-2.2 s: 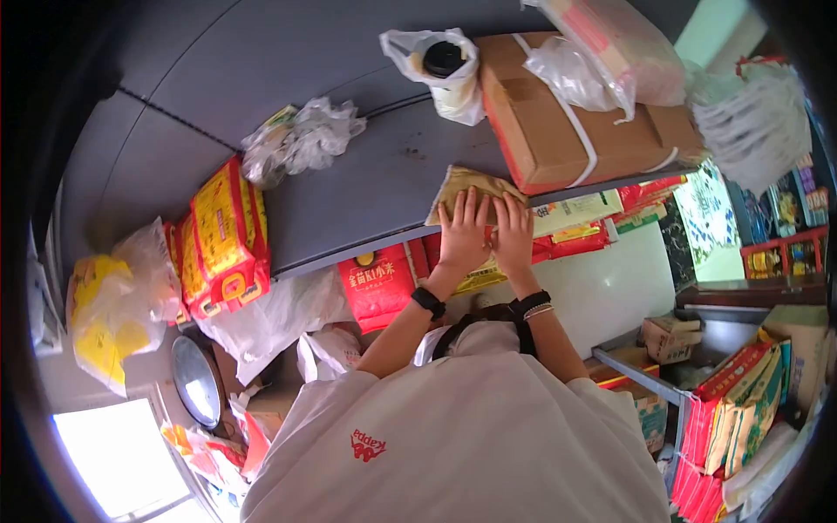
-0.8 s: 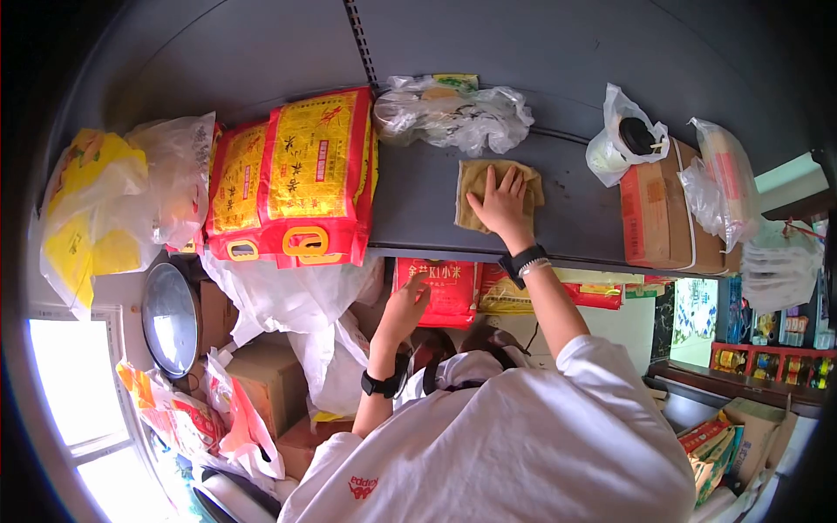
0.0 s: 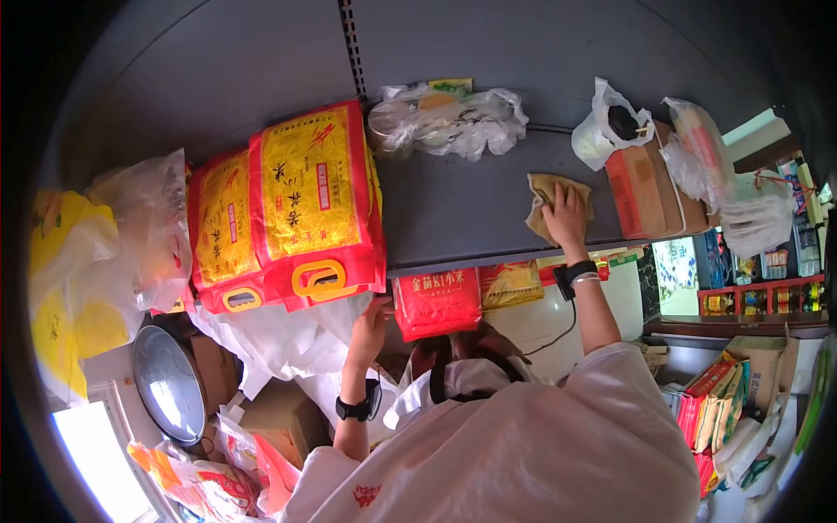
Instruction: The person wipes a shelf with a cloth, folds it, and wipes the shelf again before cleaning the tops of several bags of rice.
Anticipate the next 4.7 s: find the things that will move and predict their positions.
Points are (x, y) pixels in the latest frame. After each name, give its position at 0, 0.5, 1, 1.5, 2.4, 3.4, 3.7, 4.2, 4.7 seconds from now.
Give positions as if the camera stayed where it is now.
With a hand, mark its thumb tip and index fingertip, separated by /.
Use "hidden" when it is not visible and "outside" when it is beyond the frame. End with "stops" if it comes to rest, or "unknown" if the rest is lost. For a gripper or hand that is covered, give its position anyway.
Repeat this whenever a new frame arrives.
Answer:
tan cleaning cloth: (557, 204) (456, 238) (595, 228) (589, 223) (581, 218) (565, 234) (567, 248) (590, 296) (573, 234)
left hand: (380, 313)/(389, 299) (425, 300)/(430, 283) (473, 293)/(452, 259) (501, 293)/(474, 259) (495, 296)/(470, 260) (527, 264)/(521, 260) (541, 262)/(542, 261) (596, 291)/(597, 285) (549, 218)/(545, 216)
right hand: (542, 205)/(558, 184) (437, 270)/(434, 240) (579, 255)/(593, 223) (571, 244)/(577, 213) (556, 237)/(566, 208) (557, 268)/(559, 241) (581, 248)/(592, 228) (584, 281)/(574, 281) (597, 221)/(596, 213)

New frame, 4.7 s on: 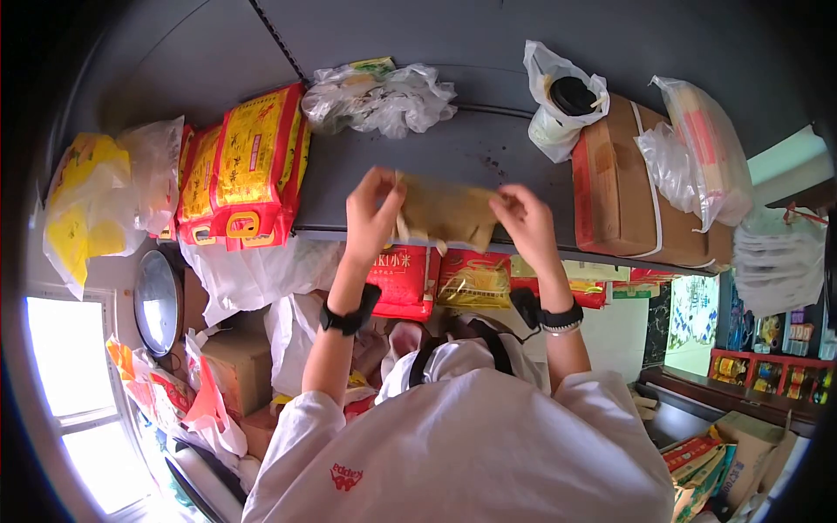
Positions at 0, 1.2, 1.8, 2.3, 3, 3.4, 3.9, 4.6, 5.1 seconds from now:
tan cleaning cloth: (445, 213) (460, 262) (431, 278) (420, 290) (417, 295) (433, 288) (435, 284) (436, 274) (449, 281)
left hand: (399, 187)/(399, 186) (424, 280)/(420, 274) (431, 269)/(439, 267) (400, 277)/(413, 271) (419, 302)/(420, 288) (406, 301)/(397, 291) (445, 299)/(431, 281) (418, 289)/(415, 279) (452, 308)/(440, 286)
right hand: (493, 205)/(498, 196) (493, 264)/(482, 260) (435, 317)/(428, 294) (454, 281)/(442, 273) (445, 306)/(431, 303) (455, 285)/(446, 278) (439, 298)/(437, 283) (454, 275)/(452, 270) (464, 273)/(462, 268)

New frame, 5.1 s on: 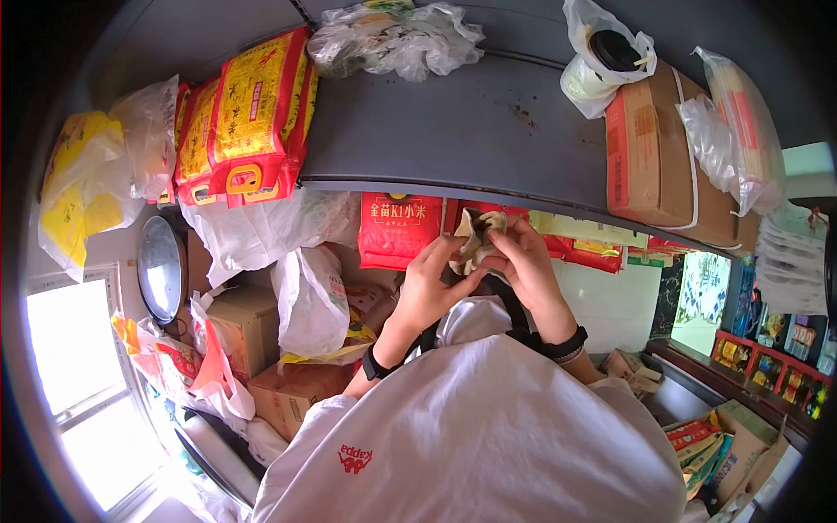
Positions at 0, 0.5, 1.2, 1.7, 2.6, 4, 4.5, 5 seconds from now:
tan cleaning cloth: (477, 239) (463, 246) (449, 270) (458, 237) (465, 243) (414, 160) (416, 160) (418, 167)
left hand: (480, 270)/(467, 245) (442, 257)/(443, 247) (403, 268)/(410, 263) (401, 246)/(407, 238) (400, 248)/(404, 235) (361, 173)/(364, 169) (362, 207)/(366, 194) (387, 134)/(378, 124)
right hand: (495, 231)/(491, 225) (505, 240)/(499, 228) (489, 275)/(483, 253) (515, 258)/(508, 238) (516, 252)/(516, 239) (455, 182)/(456, 176) (451, 215)/(449, 205) (457, 140)/(471, 131)

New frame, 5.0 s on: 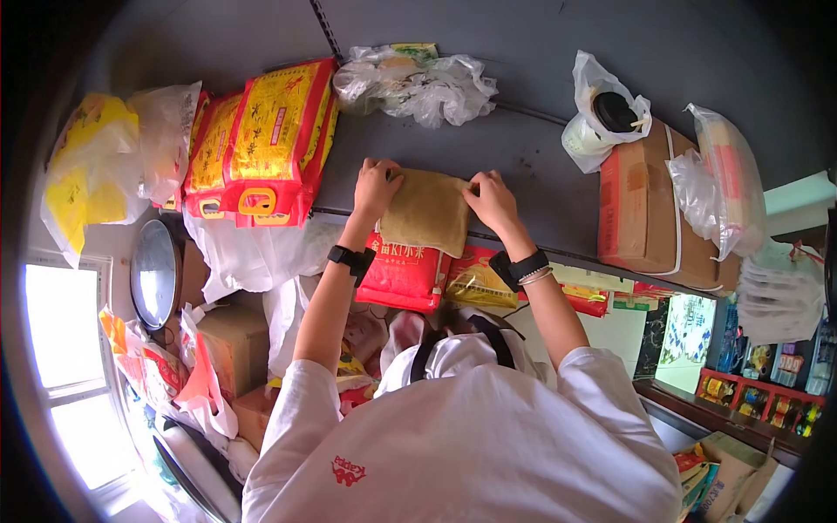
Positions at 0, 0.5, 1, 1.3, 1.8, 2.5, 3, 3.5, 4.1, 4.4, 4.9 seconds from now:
tan cleaning cloth: (426, 211) (435, 155) (448, 208) (455, 194) (452, 205) (449, 132) (444, 208) (379, 135) (473, 215) (545, 228) (529, 241)
left hand: (400, 176)/(392, 166) (386, 138)/(379, 129) (396, 173)/(390, 161) (411, 179)/(405, 169) (443, 236)/(442, 215) (444, 156)/(440, 136) (438, 239)/(431, 210) (368, 155)/(364, 138) (465, 242)/(462, 220) (531, 254)/(535, 230) (482, 273)/(492, 261)
right hand: (464, 189)/(477, 181) (480, 138)/(485, 135) (507, 161)/(508, 157) (491, 170)/(496, 166) (482, 209)/(486, 190) (451, 146)/(450, 127) (454, 237)/(448, 208) (380, 156)/(379, 134) (476, 243)/(481, 219) (541, 257)/(555, 231) (536, 264)/(539, 239)

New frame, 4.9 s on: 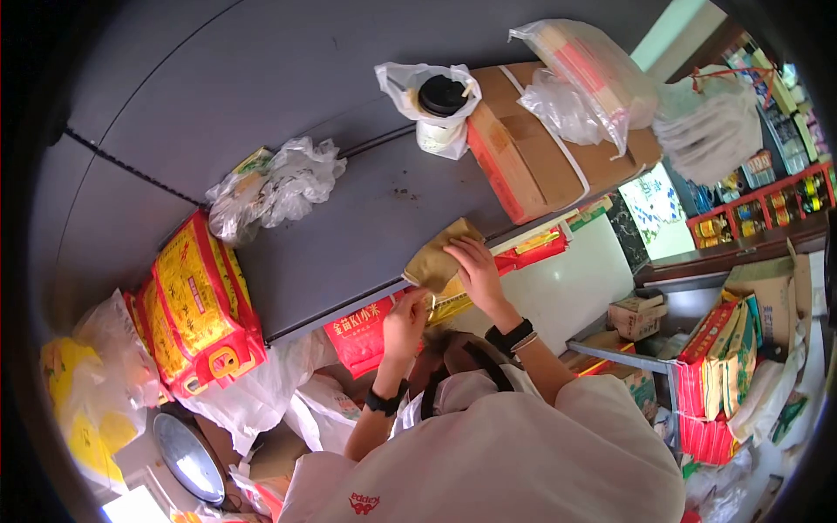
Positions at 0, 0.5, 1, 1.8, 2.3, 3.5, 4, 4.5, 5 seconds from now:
tan cleaning cloth: (442, 256) (550, 192) (596, 202) (623, 170) (640, 207) (526, 294) (455, 316) (411, 312) (362, 306)
left hand: (421, 308)/(422, 294) (421, 315)/(426, 307) (526, 209)/(510, 194) (538, 201)/(521, 192) (532, 205)/(519, 198) (511, 336)/(505, 327) (408, 352)/(410, 340) (402, 346)/(403, 343) (321, 359)/(324, 352)
right hand: (461, 269)/(448, 250) (575, 214)/(578, 184) (611, 201)/(605, 189) (628, 160)/(624, 144) (652, 200)/(650, 189) (528, 280)/(519, 274) (464, 310)/(475, 303) (379, 368)/(371, 366) (346, 270)/(344, 266)

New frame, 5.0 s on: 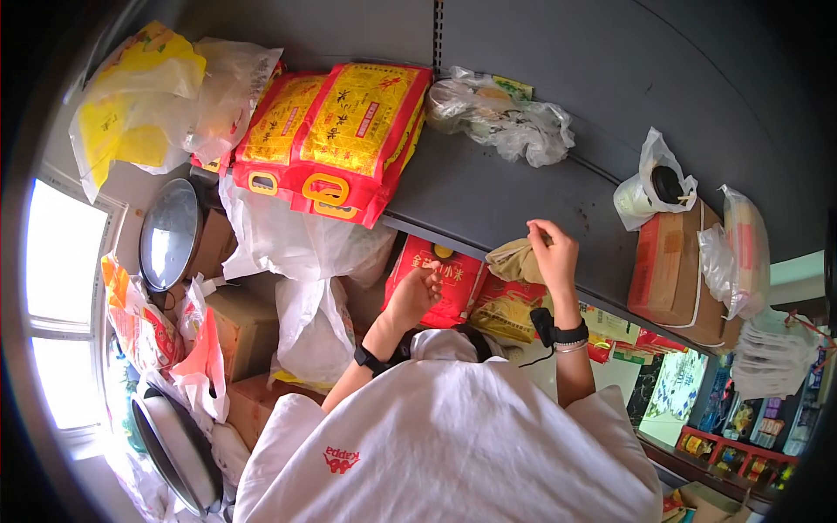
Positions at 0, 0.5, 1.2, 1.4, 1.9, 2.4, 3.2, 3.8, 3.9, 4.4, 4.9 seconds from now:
tan cleaning cloth: (515, 261) (485, 221) (465, 271) (417, 312) (445, 343) (457, 280) (459, 215) (470, 197) (470, 186) (467, 190) (509, 251)
left hand: (428, 268)/(436, 266) (422, 285)/(426, 279) (440, 251)/(438, 246) (453, 242)/(449, 240) (481, 263)/(478, 260) (442, 251)/(452, 239) (436, 223)/(443, 209) (468, 238)/(469, 188) (466, 228)/(470, 176) (467, 229)/(469, 184) (507, 296)/(514, 250)
right hand: (532, 226)/(532, 222) (495, 230)/(493, 210) (463, 259)/(464, 249) (403, 310)/(391, 268) (407, 321)/(385, 283) (444, 300)/(431, 257) (485, 233)/(479, 219) (458, 247)/(471, 196) (455, 245)/(470, 185) (454, 250)/(470, 195) (511, 291)/(514, 267)

